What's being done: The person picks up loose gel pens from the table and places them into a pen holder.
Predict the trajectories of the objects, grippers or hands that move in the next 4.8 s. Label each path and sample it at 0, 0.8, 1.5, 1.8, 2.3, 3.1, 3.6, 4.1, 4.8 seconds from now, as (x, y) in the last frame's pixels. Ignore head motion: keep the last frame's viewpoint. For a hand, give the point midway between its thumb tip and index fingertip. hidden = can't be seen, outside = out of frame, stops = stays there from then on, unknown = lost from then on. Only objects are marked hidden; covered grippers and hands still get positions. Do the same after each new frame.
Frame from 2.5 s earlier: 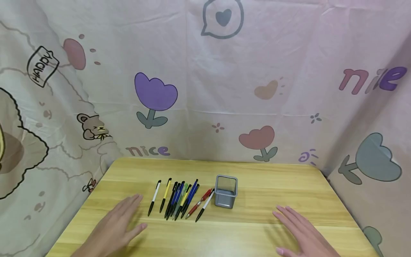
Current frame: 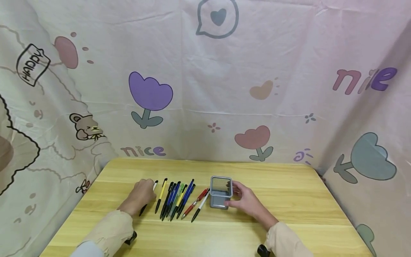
white pen with black grip: (149, 197) (156, 189) (187, 185) (202, 181) (221, 179) (225, 192) (225, 195) stops
left hand: (145, 198) (153, 190) (185, 181) (201, 178) (219, 177) (225, 191) (226, 192) (226, 192) (214, 178)

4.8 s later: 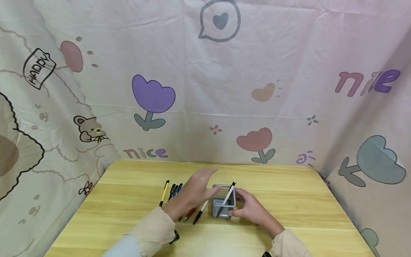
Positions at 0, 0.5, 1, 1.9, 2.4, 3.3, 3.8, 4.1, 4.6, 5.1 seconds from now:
yellow pen with black grip: (163, 197) (163, 197) (163, 197) (161, 197) (161, 196) (159, 195) (167, 191) (176, 187) (197, 185) (215, 187)
left hand: (216, 180) (182, 171) (166, 179) (159, 194) (158, 193) (157, 192) (169, 186) (177, 180) (200, 179) (218, 181)

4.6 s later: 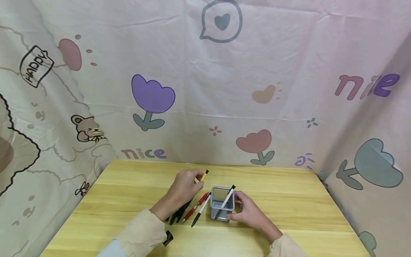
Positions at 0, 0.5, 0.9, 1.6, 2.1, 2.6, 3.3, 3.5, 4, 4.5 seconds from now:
yellow pen with black grip: (196, 187) (215, 188) (226, 189) (230, 200) (230, 204) (229, 203) (227, 209) stops
gray mesh pen holder: (222, 204) (222, 206) (222, 208) (221, 212) (221, 214) stops
left hand: (199, 180) (217, 183) (227, 184) (228, 198) (226, 206) (226, 208) (216, 193) (201, 186) (172, 189) (163, 197)
right hand: (224, 208) (223, 210) (224, 212) (223, 215) (223, 219) (223, 220) stops

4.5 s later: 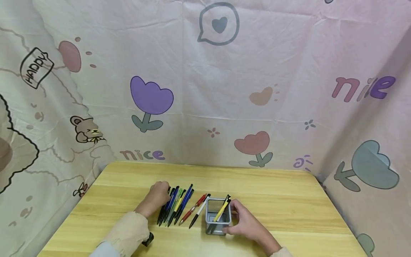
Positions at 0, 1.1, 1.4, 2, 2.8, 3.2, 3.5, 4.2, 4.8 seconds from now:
black gel pen: (164, 206) (176, 198) (191, 194) (217, 201) (225, 214) stops
left hand: (161, 198) (181, 186) (196, 182) (218, 193) (225, 215) (224, 216) (223, 213) (198, 189) (171, 193)

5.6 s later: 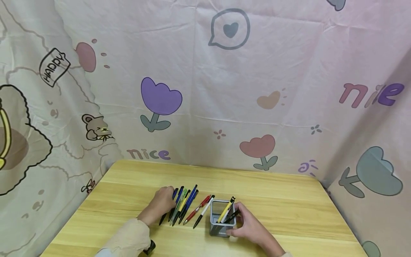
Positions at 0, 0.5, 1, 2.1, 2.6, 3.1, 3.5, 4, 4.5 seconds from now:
blue pen with black grip: (169, 206) (178, 198) (193, 196) (223, 196) (226, 209) (226, 213) stops
left hand: (167, 202) (176, 191) (194, 189) (225, 193) (228, 207) (226, 211) (226, 214) (227, 213) (224, 211)

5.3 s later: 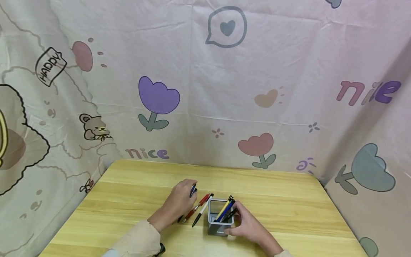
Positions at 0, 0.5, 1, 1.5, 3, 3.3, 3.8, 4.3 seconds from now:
blue pen with black clip: (173, 203) (173, 203) (175, 202) (174, 201) (186, 187) (190, 187) (207, 188) (219, 197)
left hand: (192, 189) (177, 190) (175, 191) (172, 194) (188, 181) (197, 181) (215, 184) (226, 196)

